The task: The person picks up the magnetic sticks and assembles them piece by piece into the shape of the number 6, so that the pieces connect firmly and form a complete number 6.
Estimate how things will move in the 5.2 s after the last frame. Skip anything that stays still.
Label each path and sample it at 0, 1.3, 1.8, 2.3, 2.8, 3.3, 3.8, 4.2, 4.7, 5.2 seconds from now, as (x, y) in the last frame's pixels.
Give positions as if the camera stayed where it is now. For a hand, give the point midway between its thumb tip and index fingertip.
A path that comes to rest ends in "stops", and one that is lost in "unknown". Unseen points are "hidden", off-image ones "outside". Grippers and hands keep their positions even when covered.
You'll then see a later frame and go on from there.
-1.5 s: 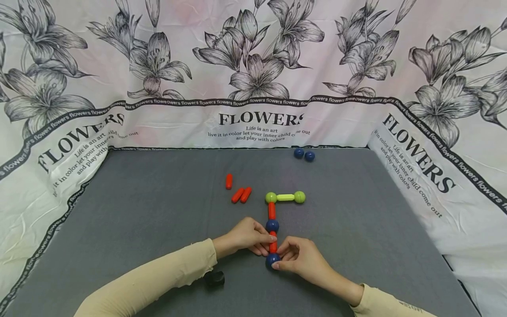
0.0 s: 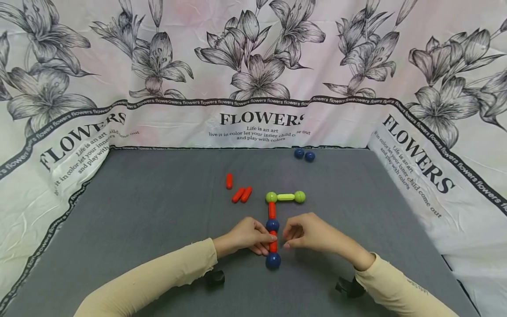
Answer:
red magnetic stick: (230, 180) (230, 180) (230, 180) (230, 181) (231, 181) (235, 179) (254, 179) (274, 198) (287, 217) (287, 224)
left hand: (278, 241) (275, 256) stops
right hand: (288, 242) (252, 171) (237, 175) (234, 179) (238, 181) (241, 179) (260, 180) (279, 199) (292, 218) (291, 225)

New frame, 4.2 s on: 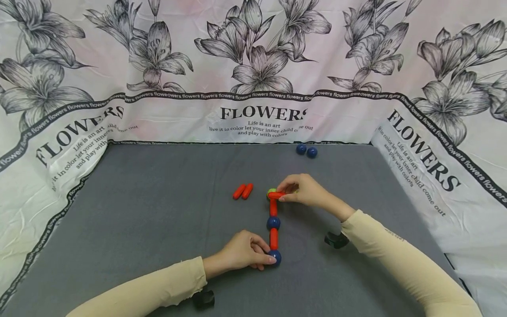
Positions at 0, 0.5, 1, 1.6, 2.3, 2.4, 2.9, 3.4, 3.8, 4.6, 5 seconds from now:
red magnetic stick: (276, 195) (289, 215) (289, 222) stops
right hand: (281, 196) (294, 215) (293, 222) (293, 220) (294, 219) (294, 219) (294, 219) (286, 198) (270, 188) (253, 188) (253, 189)

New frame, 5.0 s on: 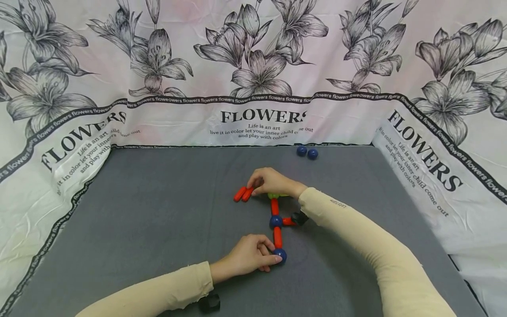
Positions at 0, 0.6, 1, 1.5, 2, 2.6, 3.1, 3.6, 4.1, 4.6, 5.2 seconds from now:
red magnetic stick: (248, 194) (248, 196) (249, 196) (256, 190) (276, 205) (300, 240) (299, 253) stops
left hand: (281, 255) (281, 255) (281, 255) (281, 255) (281, 255) (282, 255) (282, 255) (282, 255) (282, 255) (283, 255) (289, 221)
right hand: (254, 191) (254, 195) (255, 195) (261, 191) (280, 206) (303, 240) (302, 253) (300, 254) (301, 254) (301, 254) (311, 213)

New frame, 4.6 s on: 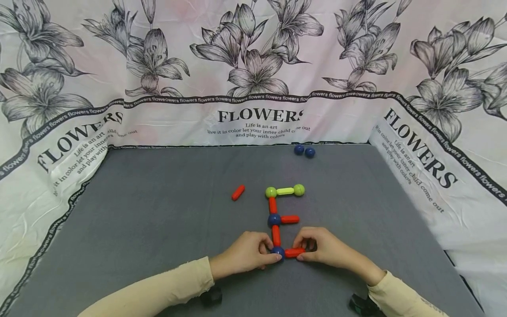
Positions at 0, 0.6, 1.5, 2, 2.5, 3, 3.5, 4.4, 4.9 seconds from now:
blue magnetic ball: (310, 152) (310, 152) (310, 152) (309, 152) (309, 153) (313, 154) (319, 161) (310, 199) (306, 213)
left hand: (281, 253) (287, 219) stops
right hand: (298, 252) (309, 211) (314, 148) (310, 151) (311, 152) (315, 151) (321, 159) (311, 196) (308, 212)

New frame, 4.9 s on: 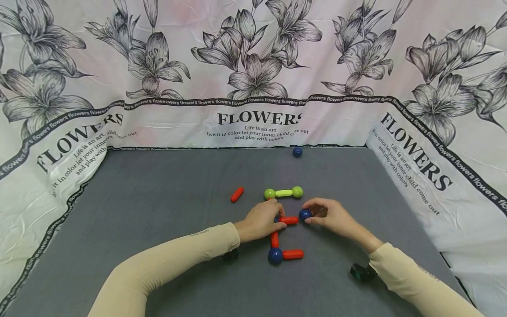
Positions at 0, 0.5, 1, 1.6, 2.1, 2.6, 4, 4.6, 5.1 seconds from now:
red magnetic stick: (237, 194) (237, 194) (237, 194) (237, 194) (237, 194) (237, 194) (237, 194) (237, 194) (242, 183)
left hand: (288, 222) (288, 222) (288, 222) (288, 222) (288, 222) (290, 221) (278, 253) stops
right hand: (306, 214) (305, 217) (305, 217) (305, 218) (305, 218) (301, 202) (242, 191) (241, 195) (244, 182)

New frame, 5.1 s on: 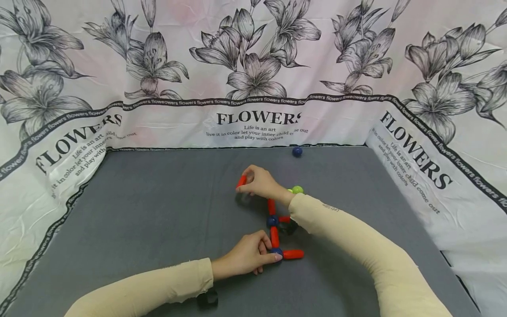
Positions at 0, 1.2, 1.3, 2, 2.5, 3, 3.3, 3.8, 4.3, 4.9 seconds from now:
red magnetic stick: (242, 183) (282, 188) (289, 192) (311, 219) (310, 235) stops
left hand: (279, 252) (279, 242) (281, 235) (300, 217) (303, 218) (303, 218) (303, 218) (303, 219) (303, 219) (300, 234)
right hand: (244, 182) (283, 184) (289, 187) (313, 213) (311, 232) (309, 234) (309, 232) (310, 234) (310, 234) (322, 186)

